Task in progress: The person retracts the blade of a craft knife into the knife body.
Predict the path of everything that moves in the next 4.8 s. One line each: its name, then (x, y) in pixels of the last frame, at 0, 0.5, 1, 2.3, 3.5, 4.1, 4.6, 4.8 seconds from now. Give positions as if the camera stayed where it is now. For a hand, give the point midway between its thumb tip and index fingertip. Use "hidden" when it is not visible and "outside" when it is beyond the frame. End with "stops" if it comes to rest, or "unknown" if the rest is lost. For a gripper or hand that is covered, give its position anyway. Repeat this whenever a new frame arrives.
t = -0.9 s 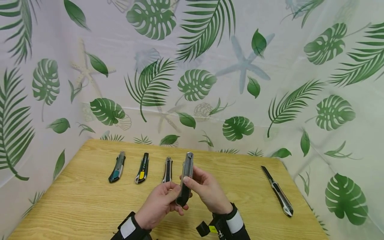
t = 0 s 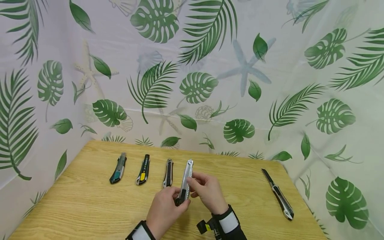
silver craft knife with black grip: (186, 183) (185, 181) (188, 174) (184, 173) stops
black and silver craft knife with black blade: (282, 201) (282, 201) (282, 201) (275, 191) (189, 184) (195, 187) (193, 191) (192, 192)
left hand: (193, 190) (194, 184) (197, 179) (201, 213) (198, 192) (201, 188) (199, 194) (201, 194)
right hand: (194, 171) (201, 177) (201, 177) (275, 191) (196, 165) (203, 162) (200, 166) (198, 167)

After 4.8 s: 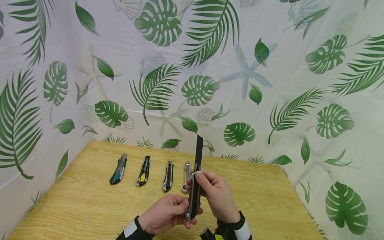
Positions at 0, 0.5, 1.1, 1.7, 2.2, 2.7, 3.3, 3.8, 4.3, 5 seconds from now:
black and silver craft knife with black blade: (194, 194) (193, 194) (191, 191) (190, 189) (189, 187) (188, 186) (188, 183) (190, 183) (207, 177) (210, 181)
left hand: (201, 196) (200, 195) (198, 193) (195, 191) (194, 190) (194, 189) (193, 183) (195, 185) (204, 204) (207, 215)
right hand: (199, 169) (197, 169) (195, 170) (192, 171) (191, 176) (191, 175) (191, 171) (195, 170) (209, 166) (214, 173)

